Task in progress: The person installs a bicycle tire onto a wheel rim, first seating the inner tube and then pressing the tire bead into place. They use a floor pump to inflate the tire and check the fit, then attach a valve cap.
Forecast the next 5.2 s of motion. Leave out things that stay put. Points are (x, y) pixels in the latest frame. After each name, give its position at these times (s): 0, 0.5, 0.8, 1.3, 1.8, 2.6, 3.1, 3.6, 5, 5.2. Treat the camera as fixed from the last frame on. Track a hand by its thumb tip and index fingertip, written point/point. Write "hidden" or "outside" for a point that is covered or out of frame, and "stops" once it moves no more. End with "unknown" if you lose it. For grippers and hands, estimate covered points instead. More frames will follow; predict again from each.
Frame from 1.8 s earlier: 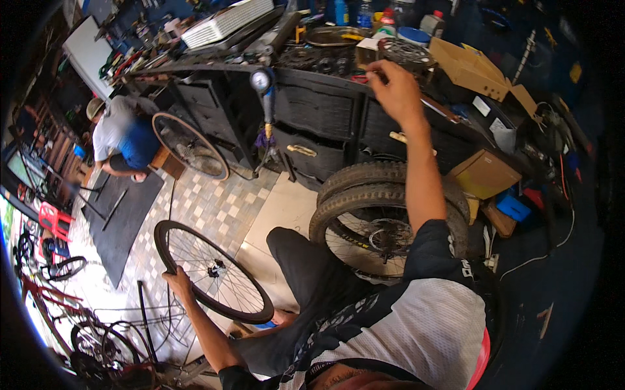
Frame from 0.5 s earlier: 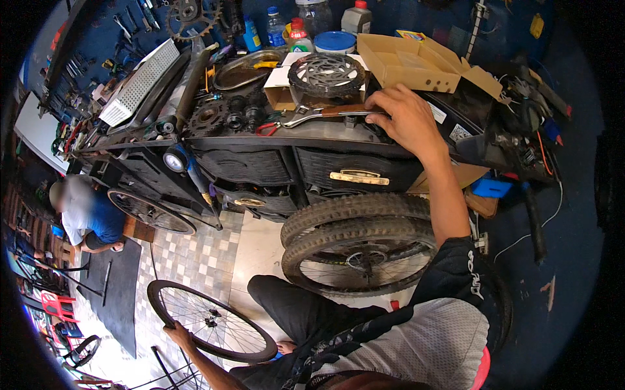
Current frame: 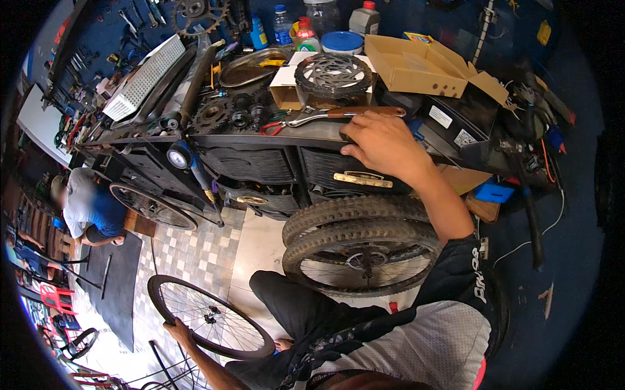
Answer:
black spoked bicycle wheel: (210, 317) (209, 319) (210, 317) (211, 319) (207, 321) (212, 347) (213, 357) (215, 362) (214, 341) (214, 340)
left hand: (174, 318)/(168, 319) (176, 322)/(171, 325) (177, 324)/(171, 326) (174, 323)/(166, 326) (179, 320)/(176, 323) (196, 364)/(196, 370) (204, 371)/(205, 378) (211, 377)/(211, 383) (198, 355)/(194, 361) (197, 353)/(194, 359)
right hand: (349, 148)/(353, 134) (307, 149)/(314, 135) (271, 148)/(277, 133) (356, 107)/(354, 102) (366, 124)/(357, 112) (200, 317)/(193, 312) (220, 366)/(219, 366) (224, 372)/(225, 373) (208, 351)/(215, 357) (207, 349)/(214, 356)

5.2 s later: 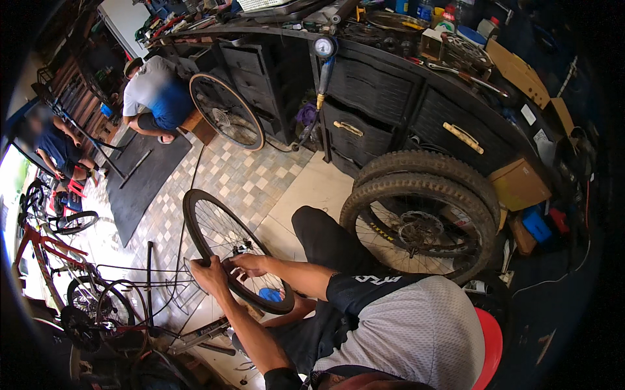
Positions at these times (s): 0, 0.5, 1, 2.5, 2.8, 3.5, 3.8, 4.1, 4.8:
black spoked bicycle wheel: (238, 252) (239, 251) (242, 245) (233, 252) (227, 260) (223, 268) (233, 266) (239, 271) (229, 305)
thin metal tool with black end: hidden hidden hidden hidden hidden hidden hidden (375, 6) (184, 274)
left hand: (212, 257)/(203, 263) (210, 255)/(204, 261) (206, 239)/(200, 244) (195, 252)/(191, 259) (197, 259)/(183, 265) (199, 262)/(190, 268) (210, 259)/(200, 265) (231, 267)/(212, 267) (201, 289)/(182, 284)
right hand: (223, 259)/(225, 270) (222, 265)/(225, 273) (450, 57)/(446, 36) (441, 56)/(448, 59) (442, 57)/(447, 55) (453, 38)/(451, 26) (447, 21)/(450, 9) (374, 20)/(362, 11) (171, 264)/(164, 273)

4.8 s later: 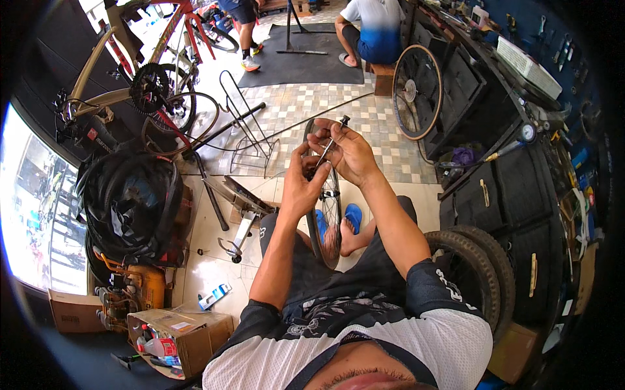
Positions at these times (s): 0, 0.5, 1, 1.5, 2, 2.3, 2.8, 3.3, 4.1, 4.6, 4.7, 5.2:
thin metal tool with black end: (332, 141) (341, 154) (341, 172) (340, 179) (334, 182) (332, 182) (331, 176) (338, 176) (336, 169) (334, 174) stops
left hand: (323, 164)/(309, 145) (328, 170)/(324, 168) (335, 193)/(330, 167) (336, 186)/(330, 181) (329, 187)/(323, 182) (329, 185)/(326, 179) (325, 181)/(323, 177) (331, 183)/(330, 177) (325, 177)/(323, 175) (325, 179)/(322, 176) stops
right hand: (335, 125)/(316, 124) (325, 165)/(328, 162) (341, 170)/(343, 170) (340, 180)/(349, 180) (332, 182)/(339, 179) (335, 183)/(342, 179) (334, 177)/(339, 173) (333, 171)/(345, 176) (333, 180)/(333, 167) (332, 173)/(338, 174) (331, 173)/(339, 174) (331, 177)/(333, 173)

